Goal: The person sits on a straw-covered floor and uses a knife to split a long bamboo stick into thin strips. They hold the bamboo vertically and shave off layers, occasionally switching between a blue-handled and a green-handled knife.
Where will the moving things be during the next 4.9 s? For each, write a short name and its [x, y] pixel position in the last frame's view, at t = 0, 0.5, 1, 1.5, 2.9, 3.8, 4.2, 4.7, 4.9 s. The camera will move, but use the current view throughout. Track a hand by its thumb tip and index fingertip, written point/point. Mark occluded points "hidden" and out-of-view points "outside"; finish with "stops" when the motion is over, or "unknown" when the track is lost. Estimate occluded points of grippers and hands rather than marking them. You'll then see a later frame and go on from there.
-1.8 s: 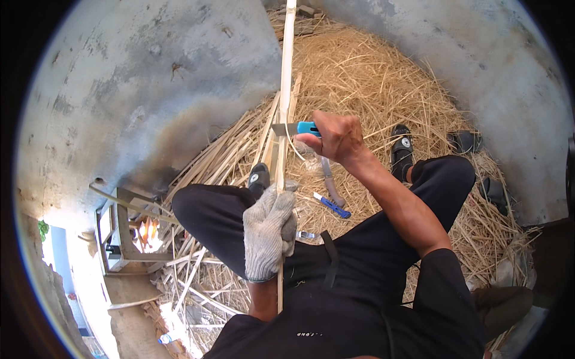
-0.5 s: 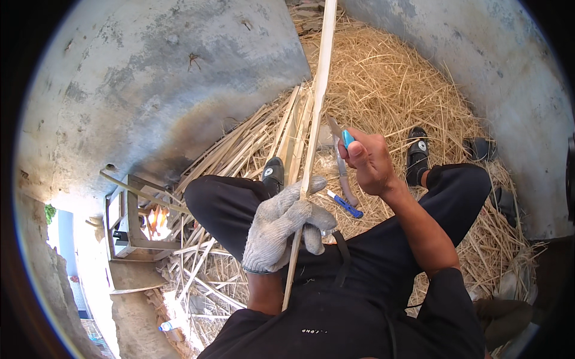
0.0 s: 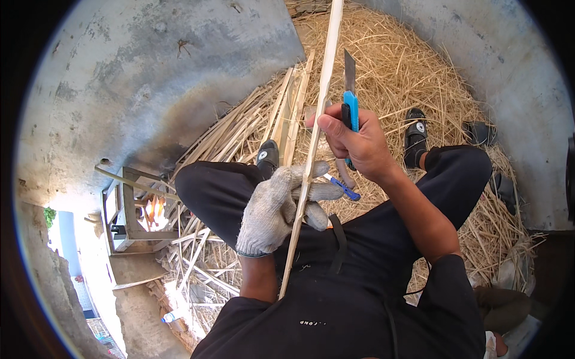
long bamboo strip: [314, 144] [312, 134] [302, 129] [285, 128] [318, 163] [298, 130] [302, 131] [171, 175] [257, 163]
light-blue utility knife: [350, 108] [351, 111] [346, 125] [301, 165] [452, 42] [311, 171] [315, 158] [342, 137] [354, 127]
left hand: [281, 169]/[319, 168] [311, 174]/[316, 167] [306, 178]/[311, 166] [282, 176]/[291, 172] [299, 242]/[302, 228] [285, 185]/[303, 203] [288, 194]/[293, 217] [210, 249]/[211, 276] [244, 225]/[266, 227]
right hand: [322, 121]/[310, 128] [322, 122]/[314, 130] [316, 129]/[325, 137] [296, 179]/[315, 164] [448, 43]/[434, 61] [299, 191]/[315, 169] [298, 179]/[330, 155] [459, 63]/[452, 80] [349, 139]/[360, 128]

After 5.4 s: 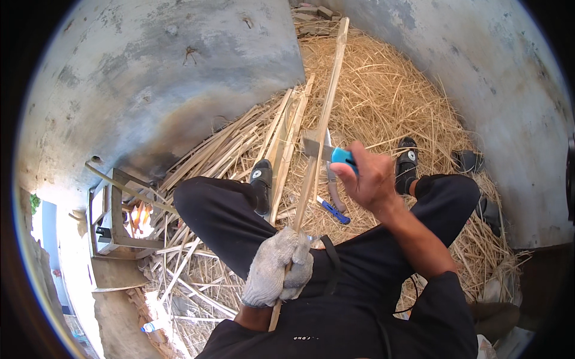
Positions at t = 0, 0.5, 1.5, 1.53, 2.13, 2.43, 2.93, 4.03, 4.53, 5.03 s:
long bamboo strip: [311, 171] [308, 173] [262, 175] [265, 175] [286, 169] [311, 175] [288, 197] [302, 170] [290, 161] [306, 169]
light-blue utility knife: [341, 156] [334, 155] [400, 94] [372, 112] [334, 164] [341, 134] [447, 90] [332, 137] [303, 193] [319, 174]
left hand: [292, 235]/[298, 253] [292, 216]/[307, 230] [249, 203]/[262, 213] [255, 199]/[268, 210] [272, 199]/[283, 217] [298, 211]/[306, 229] [283, 228]/[292, 237] [292, 212]/[312, 214] [284, 206]/[300, 213] [303, 199]/[313, 204]
right hand: [324, 178]/[348, 169] [323, 164]/[347, 163] [390, 100]/[392, 108] [364, 119]/[371, 123] [327, 176]/[344, 161] [330, 149]/[353, 146] [442, 83]/[433, 98] [311, 148]/[308, 159] [298, 209]/[321, 189] [309, 186]/[338, 167]

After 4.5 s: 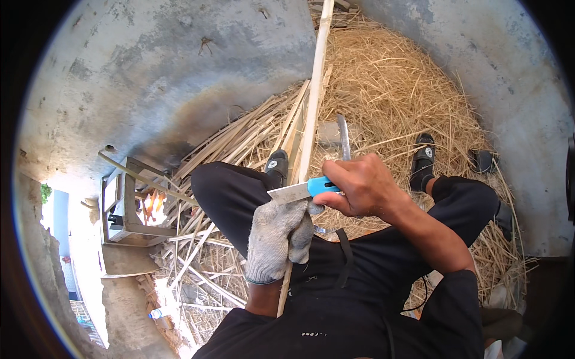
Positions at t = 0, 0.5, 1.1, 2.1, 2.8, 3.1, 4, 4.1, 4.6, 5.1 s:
long bamboo strip: [306, 153] [323, 160] [210, 189] [328, 159] [336, 148] [373, 206] [329, 164] [330, 165] [314, 198] [315, 214]
light-blue utility knife: [319, 186] [336, 166] [476, 74] [346, 167] [357, 155] [465, 61] [351, 158] [348, 154] [336, 146] [345, 149]
left hand: [299, 198]/[314, 205] [319, 192]/[328, 197] [221, 228]/[235, 226] [320, 199]/[329, 208] [325, 182]/[341, 192] [362, 237]/[364, 226] [323, 183]/[336, 193] [326, 181]/[338, 190] [321, 170]/[328, 177] [329, 173]/[336, 179]
right hand: [313, 202]/[337, 182] [325, 178]/[355, 160] [431, 103]/[439, 110] [337, 178]/[364, 170] [343, 166]/[368, 157] [459, 61]/[451, 82] [344, 168]/[367, 163] [343, 165]/[364, 160] [331, 153]/[352, 149] [339, 159]/[360, 158]

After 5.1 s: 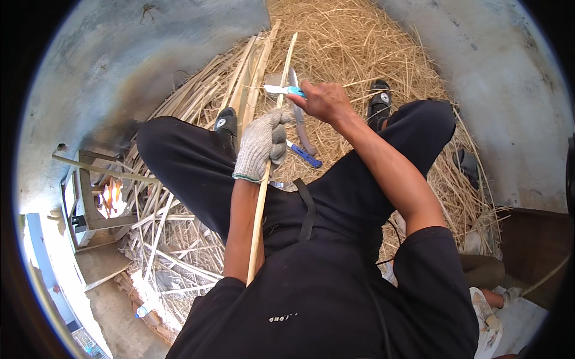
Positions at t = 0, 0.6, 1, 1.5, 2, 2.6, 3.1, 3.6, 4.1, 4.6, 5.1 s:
long bamboo strip: [269, 162] [113, 9] hidden [289, 30] [301, 44] [317, 91] [253, 87] [243, 94] [239, 89] [256, 94] [247, 94]
light-blue utility knife: [295, 92] outside outside [382, 4] [421, 12] [392, 7] [346, 34] [298, 106] [270, 147] outside [277, 151]
right hand: [289, 102]/[312, 100] outside outside [354, 4]/[352, 15] [400, 8]/[392, 16] [371, 4]/[364, 1] [326, 32]/[317, 33] [271, 127]/[270, 125] [265, 167]/[283, 135] outside/[380, 10] [275, 168]/[293, 146]

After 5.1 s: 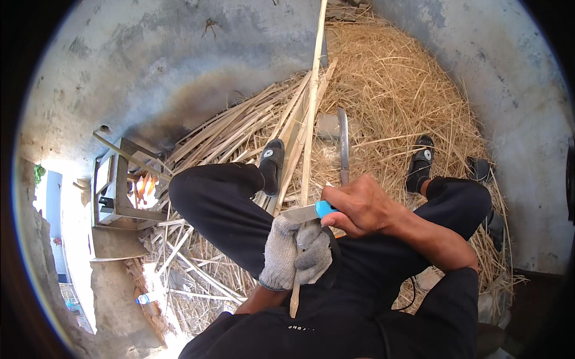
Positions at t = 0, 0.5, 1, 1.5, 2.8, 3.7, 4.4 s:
long bamboo strip: [307, 153] [301, 161] [296, 149] [293, 159] [386, 167] [340, 154] [321, 138]
light-blue utility knife: [324, 209] [316, 202] [320, 208] [321, 127] [394, 61] [420, 47] [330, 177]
left hand: [291, 208]/[300, 237] [290, 216]/[296, 250] [286, 207]/[302, 229] [300, 211]/[303, 234] [353, 236]/[352, 244] [316, 223]/[315, 250] [306, 188]/[313, 224]
right hand: [320, 225]/[338, 206] [309, 212]/[328, 193] [317, 224]/[333, 206] [318, 138]/[334, 140] [392, 68]/[393, 98] [413, 54]/[412, 76] [321, 188]/[343, 170]

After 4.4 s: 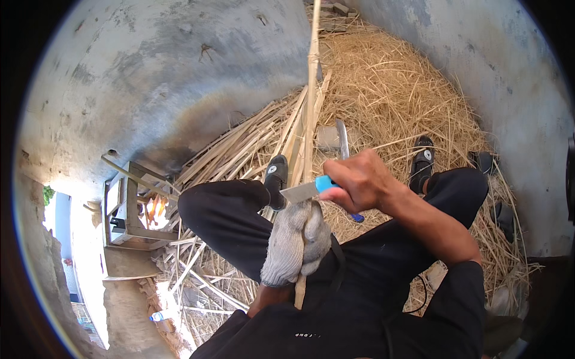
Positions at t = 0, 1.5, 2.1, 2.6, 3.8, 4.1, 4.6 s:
long bamboo strip: [309, 148] [308, 141] [329, 152] [329, 172] [258, 178] [266, 170] [273, 162]
light-blue utility knife: [323, 184] [331, 166] [417, 53] [356, 127] [300, 193] [272, 190] [292, 195]
left hand: [300, 195]/[309, 229] [291, 183]/[301, 223] [314, 206]/[313, 235] [300, 199]/[315, 195] [220, 197]/[211, 193] [227, 194]/[221, 186] [203, 194]/[214, 186]
right hand: [315, 195]/[336, 177] [329, 170]/[345, 171] [412, 55]/[401, 79] [340, 125]/[339, 136] [289, 202]/[299, 198] [276, 199]/[284, 188] [287, 208]/[295, 196]

